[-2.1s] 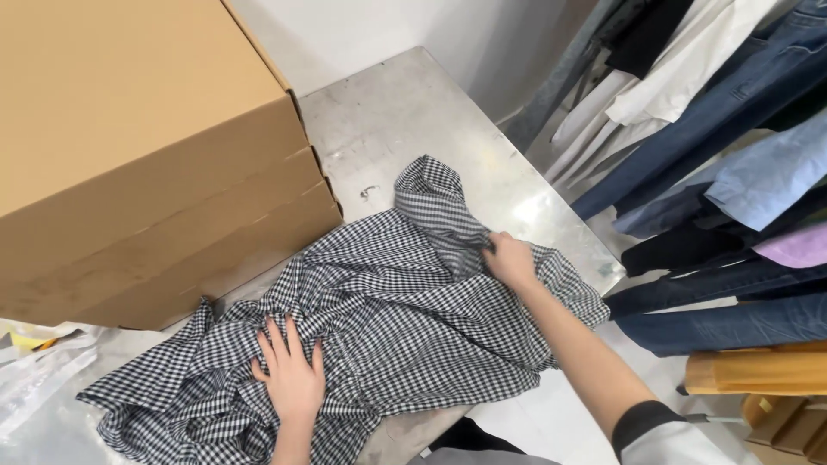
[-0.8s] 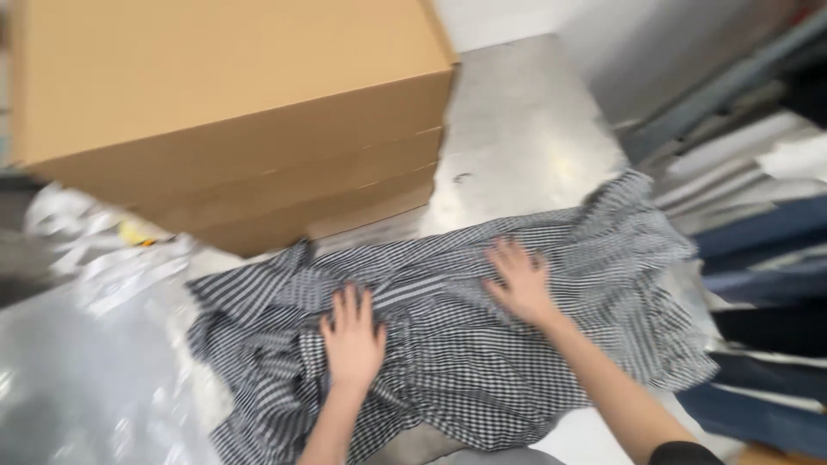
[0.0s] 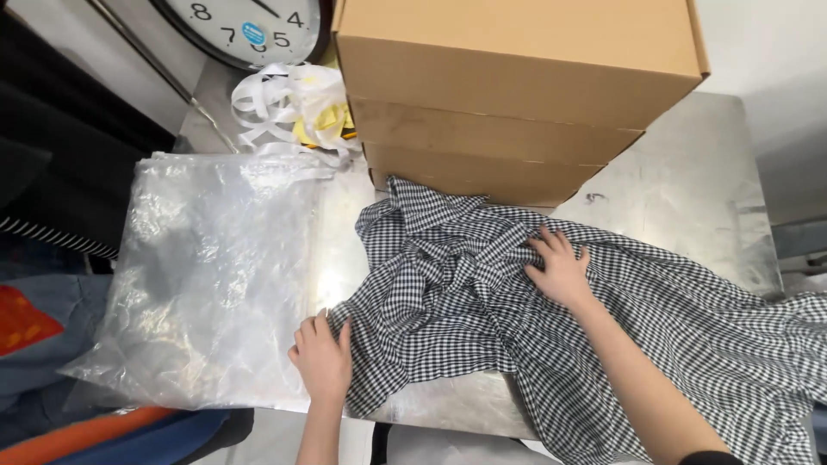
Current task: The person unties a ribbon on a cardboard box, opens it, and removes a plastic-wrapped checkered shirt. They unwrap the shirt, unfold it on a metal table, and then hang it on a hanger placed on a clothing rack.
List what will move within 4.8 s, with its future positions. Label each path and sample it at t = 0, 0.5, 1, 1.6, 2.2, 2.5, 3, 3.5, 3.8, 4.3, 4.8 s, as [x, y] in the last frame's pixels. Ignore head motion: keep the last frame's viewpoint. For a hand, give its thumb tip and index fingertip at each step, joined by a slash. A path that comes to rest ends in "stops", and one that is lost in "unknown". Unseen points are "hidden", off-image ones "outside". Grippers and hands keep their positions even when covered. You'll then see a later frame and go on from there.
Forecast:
black-and-white checkered shirt: [556, 323] [554, 323] [543, 326] [543, 311] [525, 306] [518, 320] [533, 319] [551, 336] [612, 397] outside outside
left hand: [347, 323]/[326, 310] [319, 354]/[311, 351] [333, 323]/[301, 316] [348, 355]/[344, 360] [382, 353]/[371, 364] [404, 345]/[392, 353] [398, 303]/[411, 279] [407, 272]/[426, 257] [454, 308]/[483, 288] outside outside
right hand: [524, 267]/[526, 239] [460, 287]/[464, 255] [459, 286]/[466, 256] [445, 267]/[450, 245] [382, 261]/[387, 267] [390, 288]/[411, 307] [432, 337]/[423, 343] [511, 395]/[506, 371] outside outside unknown

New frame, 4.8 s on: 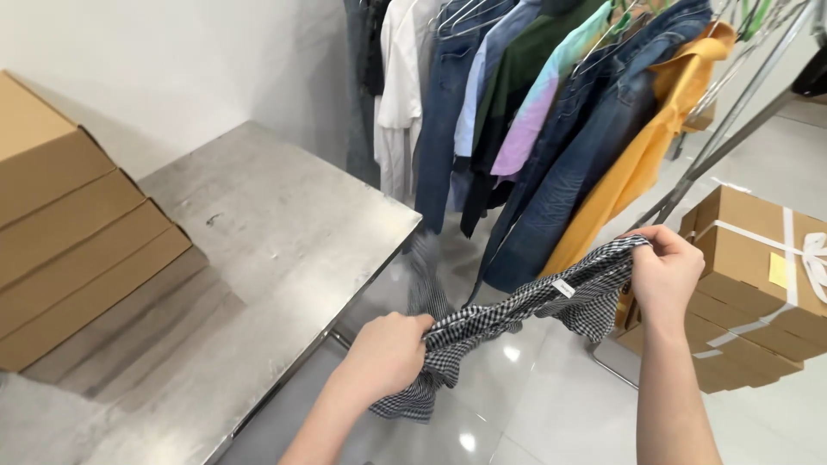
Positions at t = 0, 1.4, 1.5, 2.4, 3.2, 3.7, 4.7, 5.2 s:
black-and-white checkered shirt: [491, 323] [441, 256] [430, 231] [422, 126] [413, 123] [414, 125] [409, 136] [412, 134]
silver wire hanger: hidden [494, 8] [494, 8] [494, 8] [494, 1] outside [493, 108] [513, 116]
left hand: [410, 343]/[416, 346] [379, 206]/[379, 212] [376, 187]/[371, 196] [389, 93]/[385, 106] [390, 100]/[384, 109] [393, 98]/[388, 108] [384, 91]/[380, 102] [385, 93]/[377, 101]
right hand: [643, 254]/[621, 240] [531, 159]/[521, 150] [522, 144]/[508, 138] [474, 18]/[479, 10] outside/[479, 1] outside [536, 105]/[523, 109] [555, 101]/[543, 111]

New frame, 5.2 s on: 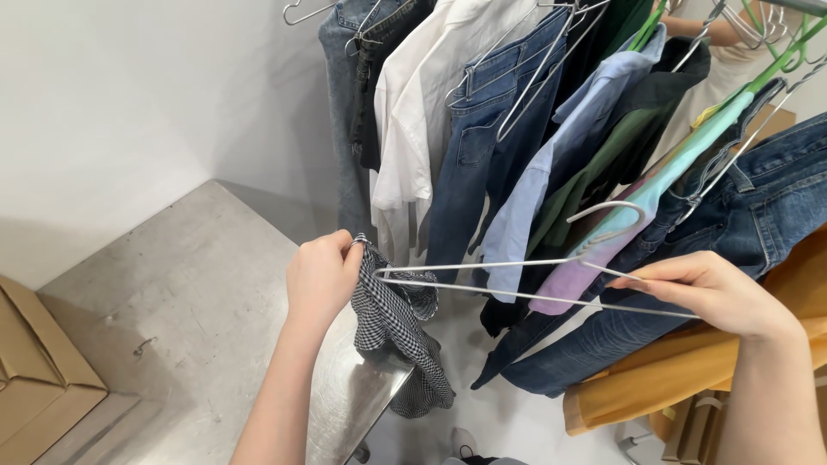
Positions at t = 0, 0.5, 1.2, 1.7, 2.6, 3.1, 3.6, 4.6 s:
black-and-white checkered shirt: [394, 323] [403, 330] [423, 326] [432, 324] [384, 344] [425, 341] [436, 337] [486, 324]
silver wire hanger: [562, 278] [527, 259] [449, 263] [439, 251] [365, 280] [394, 281] [423, 282] [551, 260]
left hand: [353, 245]/[337, 267] [361, 252]/[348, 273] [441, 243]/[426, 260] [422, 251]/[425, 246] [351, 286]/[357, 279] [387, 287]/[390, 277] [409, 293]/[414, 280] [365, 258]/[365, 260]
right hand: [642, 284]/[616, 287] [602, 263]/[580, 264] [502, 264]/[488, 266] [518, 243]/[512, 236] [514, 261]/[517, 271] [497, 251]/[506, 274] [477, 285]/[498, 289] [628, 282]/[633, 303]

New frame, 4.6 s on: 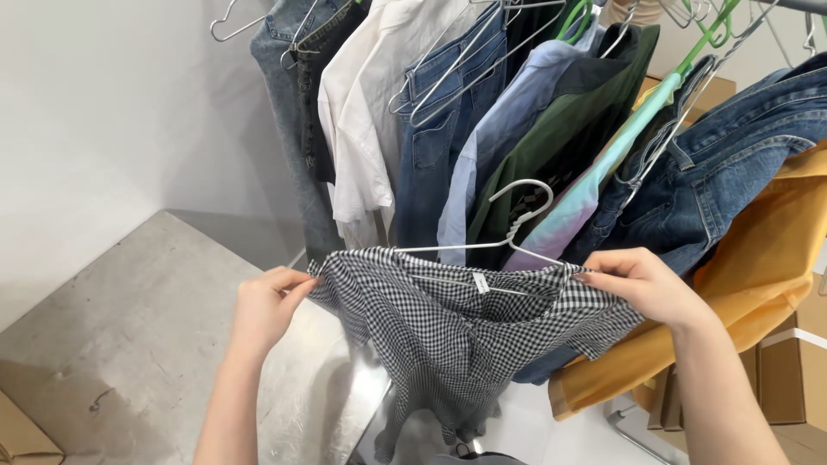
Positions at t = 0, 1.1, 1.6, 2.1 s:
black-and-white checkered shirt: [446, 336] [451, 308] [446, 234] [448, 199]
silver wire hanger: [504, 262] [510, 155] [527, 41] [524, 33]
left hand: [317, 283]/[317, 285] [354, 287]/[359, 290] [372, 277]/[373, 282] [363, 281]/[366, 289]
right hand: [580, 276]/[587, 297] [489, 193]/[480, 202] [493, 60]/[504, 89] [493, 62]/[508, 81]

